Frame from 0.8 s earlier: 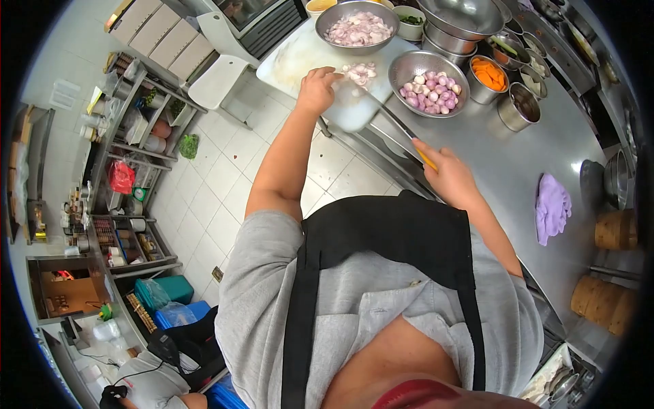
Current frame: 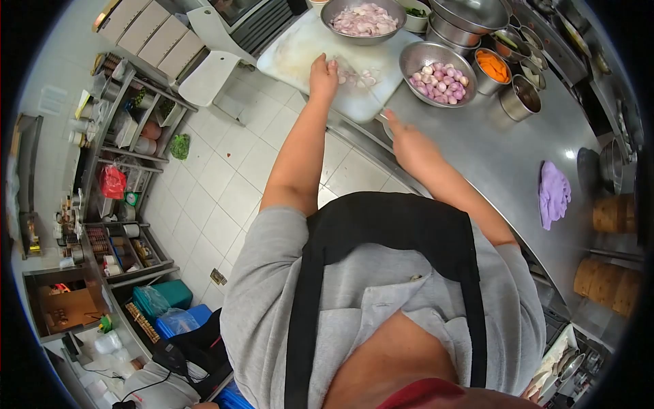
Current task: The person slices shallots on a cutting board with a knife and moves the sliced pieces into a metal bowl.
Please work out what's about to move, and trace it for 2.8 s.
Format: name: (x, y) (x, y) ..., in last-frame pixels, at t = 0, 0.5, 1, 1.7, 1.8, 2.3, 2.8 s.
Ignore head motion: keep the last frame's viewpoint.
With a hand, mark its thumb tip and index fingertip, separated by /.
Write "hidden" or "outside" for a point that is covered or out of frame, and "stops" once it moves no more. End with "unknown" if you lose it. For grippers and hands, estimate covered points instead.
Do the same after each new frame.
knife with orange handle: (376, 110) (393, 108) (354, 108) (386, 61) (411, 56) (475, 62) (493, 53)
handful of sliced shallots: (357, 78) (357, 78) (336, 75) (353, 18) outside hidden hidden
left hand: (333, 58)/(323, 51) (345, 56)/(339, 51) (347, 58)/(329, 48) outside outside outside (434, 73)/(430, 65)
right hand: (405, 142)/(393, 113) (402, 136)/(404, 114) (362, 128)/(363, 105) (403, 90)/(393, 61) (431, 88)/(419, 57) (496, 105)/(494, 73) (507, 91)/(506, 60)

